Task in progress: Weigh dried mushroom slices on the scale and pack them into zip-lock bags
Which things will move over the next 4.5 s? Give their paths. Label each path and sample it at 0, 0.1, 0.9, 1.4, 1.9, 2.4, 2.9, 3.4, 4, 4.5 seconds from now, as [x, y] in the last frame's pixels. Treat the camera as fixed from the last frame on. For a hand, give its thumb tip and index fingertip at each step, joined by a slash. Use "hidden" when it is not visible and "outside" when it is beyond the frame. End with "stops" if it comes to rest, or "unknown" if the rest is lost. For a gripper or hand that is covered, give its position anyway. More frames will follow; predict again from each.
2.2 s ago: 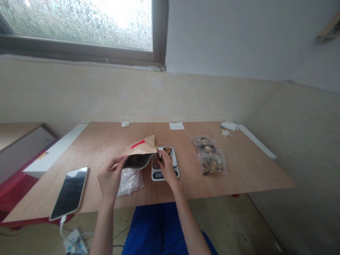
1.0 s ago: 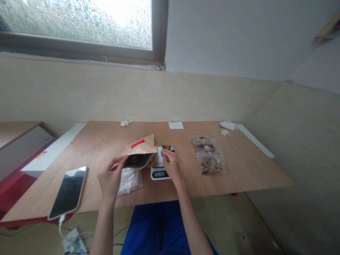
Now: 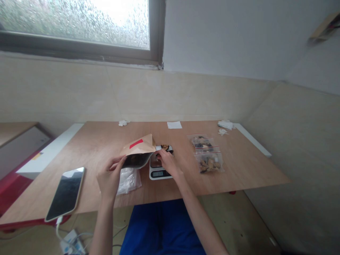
dried mushroom slice: hidden hidden hidden hidden hidden hidden hidden hidden [143, 163] [167, 163]
left hand: [126, 158]/[124, 158] [126, 158]/[124, 158] [125, 158]/[124, 158] [125, 158]/[124, 158] [127, 159]/[126, 158] [126, 162]/[126, 160] [131, 164]/[131, 162] [131, 163]/[130, 162] [129, 161]/[128, 160] [127, 160]/[125, 159]
right hand: [160, 156]/[154, 154] [159, 156]/[154, 154] [167, 158]/[164, 155] [157, 164]/[153, 166] [150, 168]/[141, 167] [135, 167]/[131, 165] [129, 156]/[131, 151] [135, 159]/[130, 154] [149, 163]/[145, 163] [170, 162]/[168, 163]

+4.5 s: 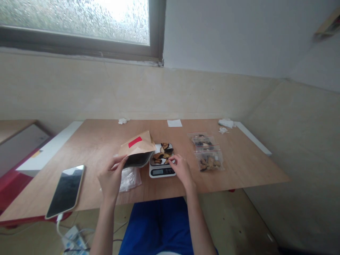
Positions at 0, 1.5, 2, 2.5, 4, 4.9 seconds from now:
brown kraft pouch with red label: [137, 147] [136, 149] [134, 142] [132, 130] stops
clear zip-lock bag with red seal: hidden hidden hidden hidden [130, 158] [143, 157]
left hand: [127, 158]/[125, 157] [128, 165]/[128, 163] [122, 142]/[121, 141] unknown
right hand: [170, 160]/[168, 161] [129, 156]/[130, 150] [118, 182]/[121, 163] [122, 203]/[120, 196] [142, 179]/[140, 182] [160, 154]/[160, 159]

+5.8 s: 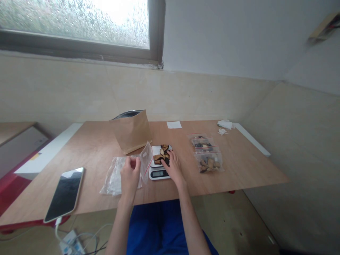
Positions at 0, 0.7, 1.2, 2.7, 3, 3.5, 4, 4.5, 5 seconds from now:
clear zip-lock bag with red seal: [144, 160] [145, 161] [145, 161] [142, 162] [140, 162] [142, 163] [145, 163] [149, 163] [150, 164]
handful of dried mushroom slices: [163, 158] [168, 159] [169, 157] [141, 164] [139, 164] [142, 165] [144, 166] [147, 167] hidden
few dried mushroom slices: [157, 159] [157, 159] [157, 159] [158, 158] [158, 158] [160, 154] [163, 151] [155, 159] [152, 158]
left hand: [139, 158]/[138, 164] [139, 159]/[138, 164] [140, 159]/[140, 164] [133, 160]/[134, 165] stops
right hand: [163, 160]/[166, 151] [168, 158]/[167, 157] [168, 156]/[167, 153] [156, 158]/[155, 150] [155, 160]/[154, 153] [159, 156]/[156, 153] [165, 148]/[164, 147] [149, 158]/[148, 157] [150, 156]/[150, 151]

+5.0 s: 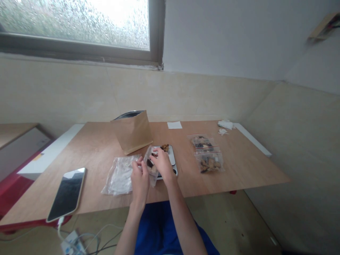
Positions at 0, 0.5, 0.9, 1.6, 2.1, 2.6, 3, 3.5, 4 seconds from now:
clear zip-lock bag with red seal: [151, 164] [150, 164] [147, 163] [148, 162] [150, 162] [149, 157] [152, 162] [154, 164] [157, 165]
dark-edged dried mushroom slices: [165, 148] [165, 148] [164, 148] [153, 155] hidden hidden hidden hidden hidden
left hand: [144, 161]/[144, 165] [141, 161]/[141, 166] [138, 162]/[138, 165] [140, 161]/[141, 165] [139, 160]/[139, 166] [141, 159]/[140, 160] [143, 160]/[137, 157] [138, 159]/[139, 159] [146, 160]/[146, 157]
right hand: [151, 156]/[151, 151] [154, 148]/[150, 146] [165, 151]/[163, 146] [153, 153]/[151, 147] [149, 173]/[154, 153] [154, 162]/[154, 149] [162, 154]/[157, 152] [173, 150]/[165, 153] [172, 152]/[164, 150]

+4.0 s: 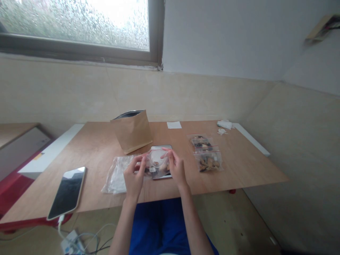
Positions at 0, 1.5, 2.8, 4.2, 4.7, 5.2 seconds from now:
left hand: [145, 159]/[145, 157] [134, 155]/[137, 157] [140, 156]/[141, 158] [147, 159]/[146, 158] [150, 160]/[149, 159] [150, 160]/[149, 160]
right hand: [170, 151]/[162, 149] [173, 151]/[169, 154] [174, 152]/[170, 154] [171, 153]/[170, 154] [167, 157]/[166, 156] [167, 156]/[166, 159]

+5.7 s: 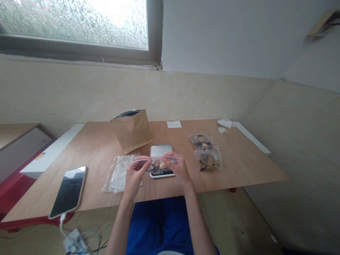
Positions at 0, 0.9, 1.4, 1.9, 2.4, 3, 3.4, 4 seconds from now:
clear zip-lock bag with red seal: [158, 164] [158, 166] [157, 166] [156, 166] [156, 167] [155, 166] [160, 166] [187, 143]
left hand: [151, 160]/[151, 160] [154, 163]/[154, 162] [155, 162]/[153, 162] [155, 161]/[155, 160] [154, 162]/[153, 163] [141, 156]/[149, 166] [140, 157]/[154, 162] [118, 123]/[116, 115]
right hand: [163, 159]/[162, 159] [162, 159]/[160, 160] [160, 159]/[160, 161] [158, 159]/[157, 160] [160, 158]/[157, 161] [168, 153]/[162, 154] [180, 148]/[172, 158] [196, 129]/[193, 137]

